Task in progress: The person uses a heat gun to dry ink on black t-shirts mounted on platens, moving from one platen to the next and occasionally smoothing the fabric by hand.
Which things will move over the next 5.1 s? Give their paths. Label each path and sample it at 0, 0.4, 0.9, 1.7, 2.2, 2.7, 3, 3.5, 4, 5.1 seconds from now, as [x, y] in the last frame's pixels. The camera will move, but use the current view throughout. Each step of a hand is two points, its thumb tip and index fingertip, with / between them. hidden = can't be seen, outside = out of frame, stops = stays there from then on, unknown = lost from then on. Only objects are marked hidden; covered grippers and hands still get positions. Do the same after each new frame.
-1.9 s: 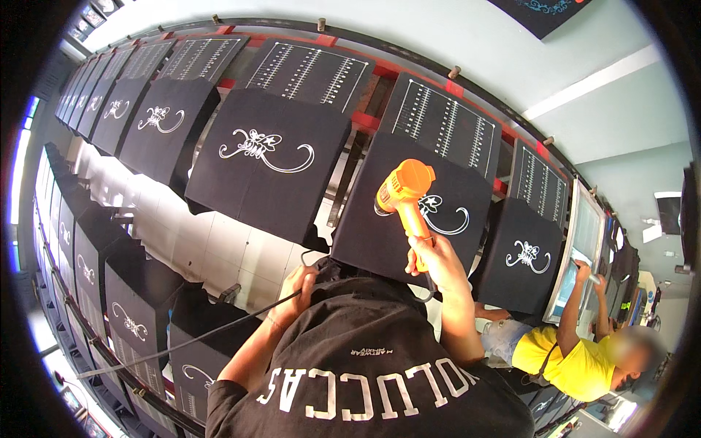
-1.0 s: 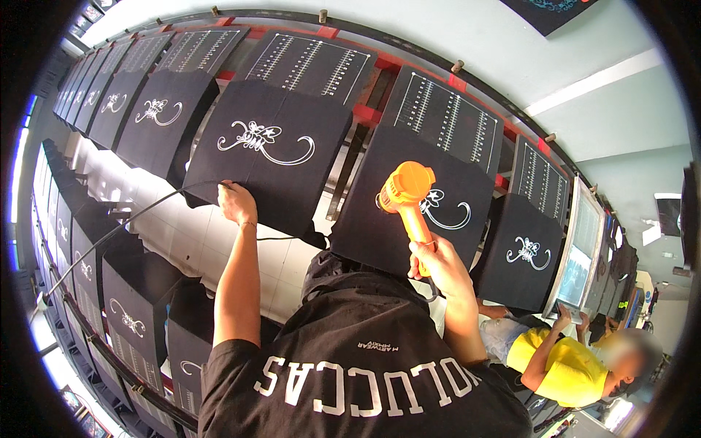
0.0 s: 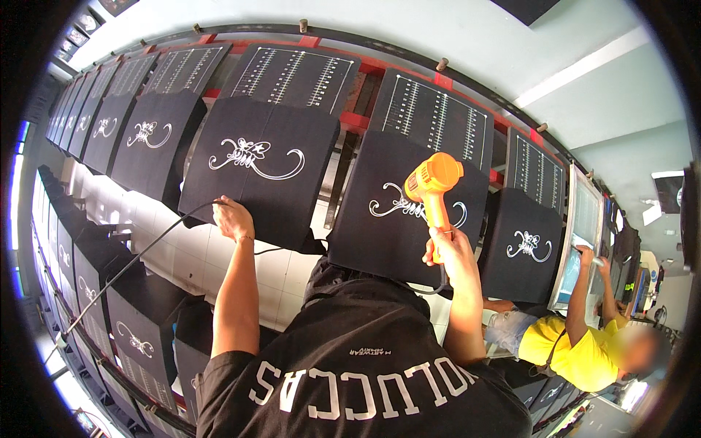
orange heat gun: [434, 186] [418, 171] [437, 173] [445, 181] [432, 198] [436, 202] [448, 194] [450, 204] [463, 201] [467, 188]
black power cord: [142, 254] [154, 258] [149, 252] [152, 248] [161, 255] [154, 253] [154, 247] [165, 251] [155, 247] [156, 249]
right hand: [433, 228]/[431, 232] [420, 210]/[417, 219] [429, 211]/[426, 220] [444, 218]/[437, 227] [433, 240]/[427, 246] [436, 243]/[429, 250] [443, 231]/[436, 238] [448, 243]/[441, 250] [454, 237]/[448, 242] [456, 222]/[451, 229]

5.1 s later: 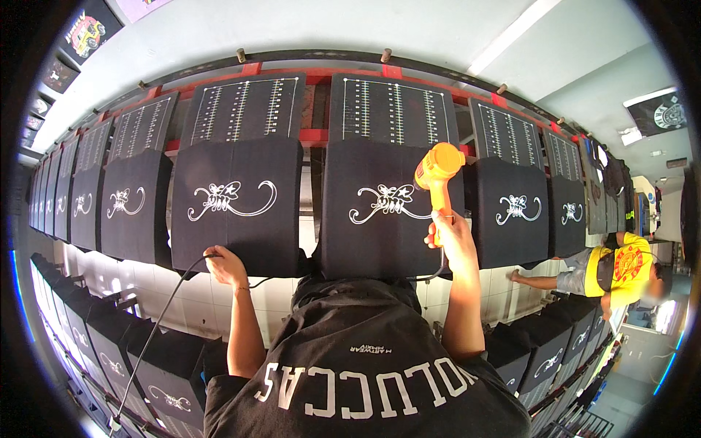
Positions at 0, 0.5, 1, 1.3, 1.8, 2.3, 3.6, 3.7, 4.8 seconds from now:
orange heat gun: [438, 175] [430, 199] [439, 204] [447, 207] [469, 207] [481, 194] [474, 182] [486, 189] [536, 209]
black power cord: [163, 311] [172, 308] [165, 309] [167, 306] [165, 310] [212, 331] [215, 317] [215, 312] [417, 380]
left hand: [217, 246]/[215, 250] [217, 246]/[215, 250] [216, 246]/[215, 249] [215, 246]/[214, 249] [210, 248]/[210, 250] [281, 252]/[283, 250] [271, 245]/[270, 246] [266, 252]/[266, 248] [463, 298]/[465, 293]
right hand: [435, 211]/[432, 218] [434, 241]/[429, 247] [443, 243]/[439, 250] [449, 247]/[445, 251] [470, 243]/[466, 250] [482, 229]/[478, 236] [487, 219]/[479, 224] [498, 224]/[490, 229] [545, 234]/[536, 238]

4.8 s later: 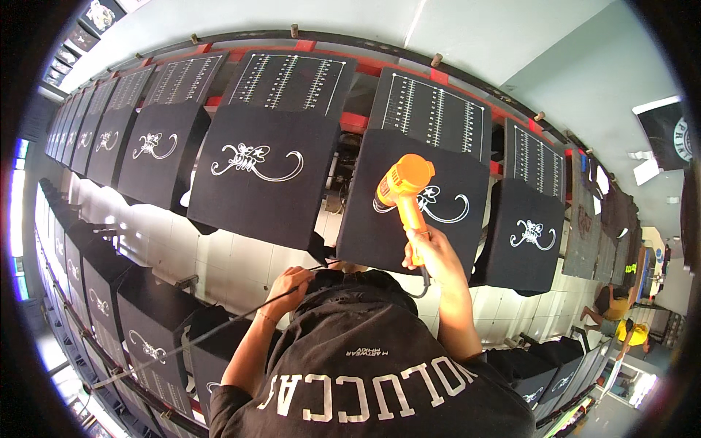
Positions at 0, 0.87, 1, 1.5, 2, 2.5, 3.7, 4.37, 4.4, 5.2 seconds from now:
orange heat gun: [404, 189] [403, 197] [404, 198] [432, 190] [429, 176] [414, 170] [435, 194] [447, 198] [448, 197] [468, 192]
black power cord: [208, 334] [224, 293] [224, 282] [204, 255] [217, 274] [199, 264] [212, 264] [213, 285] [211, 284] [219, 282]
left hand: [304, 283]/[310, 279] [317, 217]/[324, 209] [314, 202]/[319, 188] [294, 190]/[276, 170] [293, 198]/[276, 179] [291, 199]/[276, 179] [292, 198]/[278, 179] [314, 208]/[304, 184] stops
right hand: [411, 230]/[406, 234] [404, 241]/[401, 245] [406, 242]/[403, 247] [430, 231]/[425, 237] [428, 215]/[423, 222] [416, 210]/[412, 217] [435, 236]/[430, 241] [452, 235]/[446, 241] [453, 235]/[447, 240] [472, 232]/[466, 237]

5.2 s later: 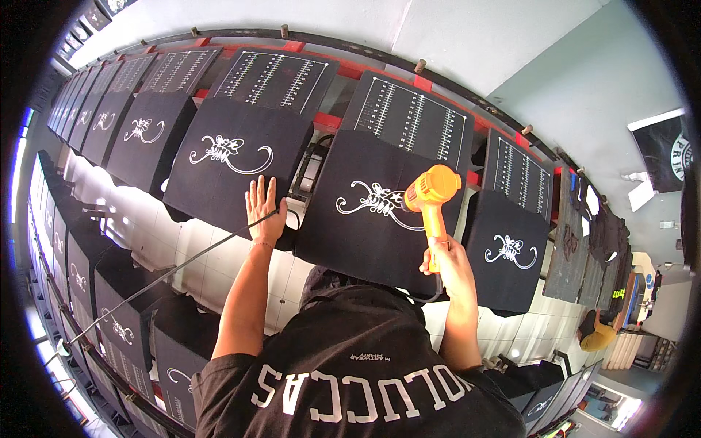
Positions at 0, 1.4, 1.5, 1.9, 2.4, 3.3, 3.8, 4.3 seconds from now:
orange heat gun: [432, 196] [431, 189] [425, 187] [418, 201] [421, 210] [454, 222] [469, 220] [475, 212]
black power cord: [181, 266] [182, 267] [182, 267] [179, 267] [181, 267] [191, 294] [219, 327] [200, 293]
left hand: [282, 200]/[272, 178] [281, 200]/[271, 178] [281, 200]/[271, 178] [282, 200]/[272, 177] [281, 200]/[271, 178] [278, 244]/[280, 224] [329, 283]/[338, 266] [343, 235]/[354, 213]
right hand: [432, 239]/[427, 243] [432, 229]/[427, 235] [431, 227]/[426, 233] [423, 243]/[418, 248] [430, 253]/[425, 256] [452, 264]/[446, 268] [466, 258]/[459, 264] [469, 247]/[461, 256]

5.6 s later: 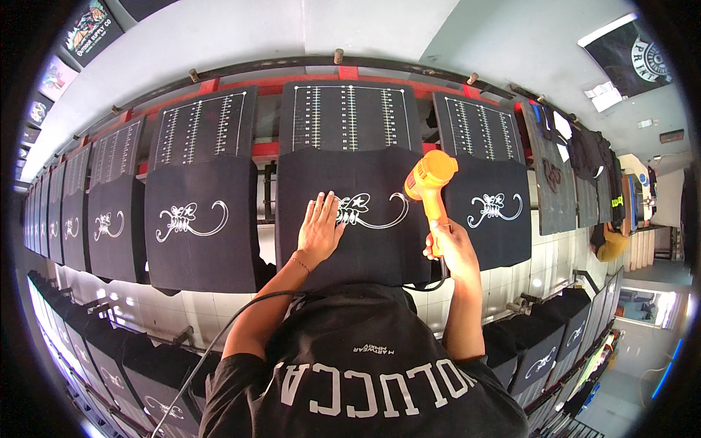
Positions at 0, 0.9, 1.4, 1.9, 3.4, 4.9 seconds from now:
orange heat gun: [430, 183] [410, 208] [513, 218] [513, 212] [508, 219] [516, 191]
black power cord: [219, 334] [231, 359] [296, 355] [351, 370] hidden [337, 328]
left hand: [342, 224]/[335, 199] [323, 261]/[308, 238] [381, 250]/[361, 230] [403, 249]/[384, 236] unknown
right hand: [433, 221]/[430, 228] [418, 258]/[414, 254] [512, 251]/[506, 254] [522, 243]/[514, 246] [523, 248]/[516, 250] [524, 220]/[517, 226]

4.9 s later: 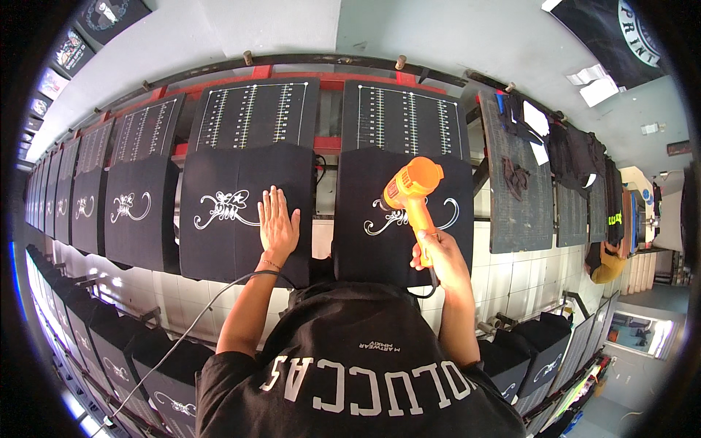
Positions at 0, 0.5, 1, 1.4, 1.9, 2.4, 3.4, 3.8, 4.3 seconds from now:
orange heat gun: [413, 191] [398, 191] [426, 188] [432, 191] [428, 203] [437, 207] [444, 215] [447, 206] [455, 202]
black power cord: [203, 312] [197, 315] [188, 312] [186, 314] [184, 315] [175, 335] [200, 335] [193, 333] [195, 341]
left hand: [296, 211]/[278, 190] [297, 216]/[282, 194] [231, 221]/[212, 211] unknown
right hand: [422, 231]/[415, 237] [408, 235]/[404, 241] [429, 229]/[424, 238] [433, 231]/[429, 241] [435, 244]/[428, 249] [440, 249]/[434, 254] [460, 251]/[452, 257] [459, 247]/[452, 248] [470, 238]/[466, 244]

